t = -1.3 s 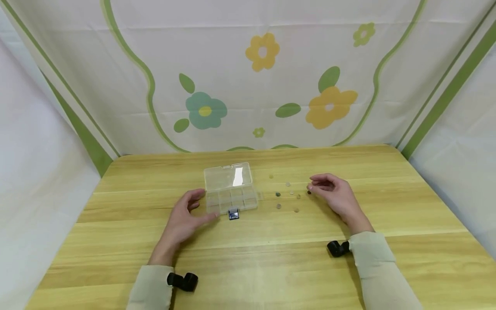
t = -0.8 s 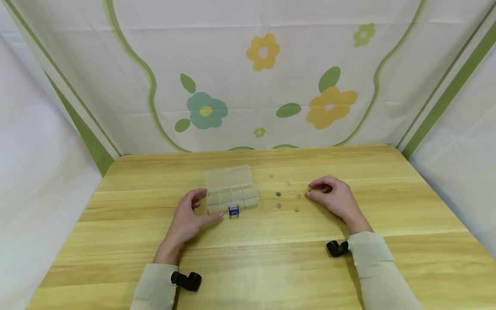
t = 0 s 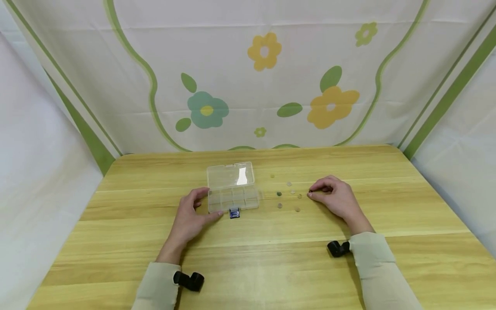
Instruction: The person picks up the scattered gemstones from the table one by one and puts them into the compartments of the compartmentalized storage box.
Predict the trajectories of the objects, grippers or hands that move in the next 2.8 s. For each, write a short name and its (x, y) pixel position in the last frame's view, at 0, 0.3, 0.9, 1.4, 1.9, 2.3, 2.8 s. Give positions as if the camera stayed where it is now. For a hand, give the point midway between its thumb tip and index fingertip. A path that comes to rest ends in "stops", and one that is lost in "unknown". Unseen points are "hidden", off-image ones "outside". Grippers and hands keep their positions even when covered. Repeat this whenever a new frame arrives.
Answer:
dark red gemstone: (309, 192) (309, 191) (309, 192) (307, 190) (307, 189) (305, 186) (300, 185)

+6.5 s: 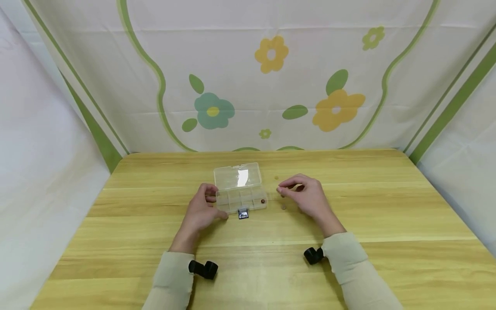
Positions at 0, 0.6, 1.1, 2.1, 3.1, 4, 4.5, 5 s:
right hand: (279, 189) (308, 184) (309, 189) (304, 198) (305, 198) (306, 197) (304, 195) (303, 189)

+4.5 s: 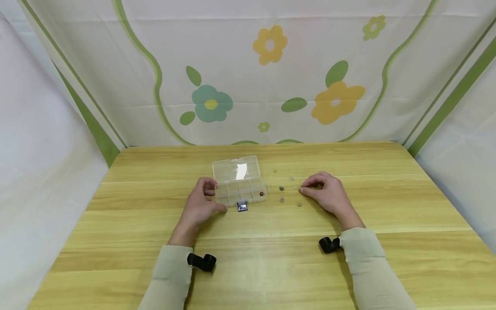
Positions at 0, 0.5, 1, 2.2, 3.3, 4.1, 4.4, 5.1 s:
pale tan gemstone: (300, 189) (299, 182) (290, 181) (270, 182) (258, 181) (258, 181) (258, 182) hidden
right hand: (303, 189) (302, 183) (292, 182) (272, 182) (258, 182) (259, 182) (259, 182) (283, 174)

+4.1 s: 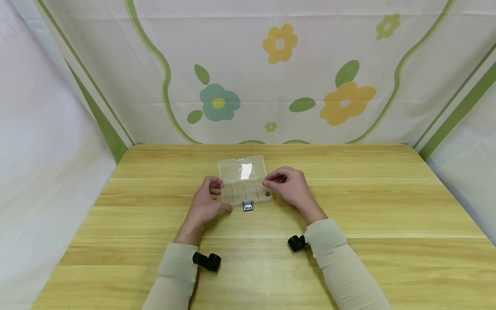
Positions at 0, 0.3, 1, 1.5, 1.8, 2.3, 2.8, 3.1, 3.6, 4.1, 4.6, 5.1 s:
whitish gemstone: hidden hidden hidden hidden hidden (302, 189) (302, 188) (301, 188) (294, 185) (282, 181) (265, 191) (258, 194)
right hand: (265, 182) (266, 182) (290, 175) (298, 179) (303, 186) (303, 189) (303, 190) (302, 191) (296, 185) (284, 182) (266, 193) (258, 196)

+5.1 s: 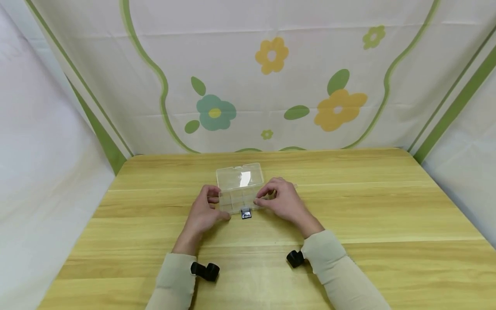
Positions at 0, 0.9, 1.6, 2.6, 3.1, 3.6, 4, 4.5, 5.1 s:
right hand: (255, 202) (253, 202) (253, 202) (253, 202) (253, 202) (253, 202) (259, 197) (295, 178) (296, 183)

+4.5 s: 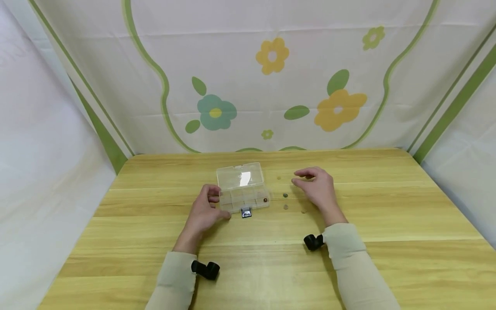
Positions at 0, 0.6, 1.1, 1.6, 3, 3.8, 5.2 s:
pale lilac gemstone: hidden hidden (294, 184) (288, 183) (252, 189) stops
right hand: (295, 178) (296, 182) (296, 185) (290, 184) (252, 192) stops

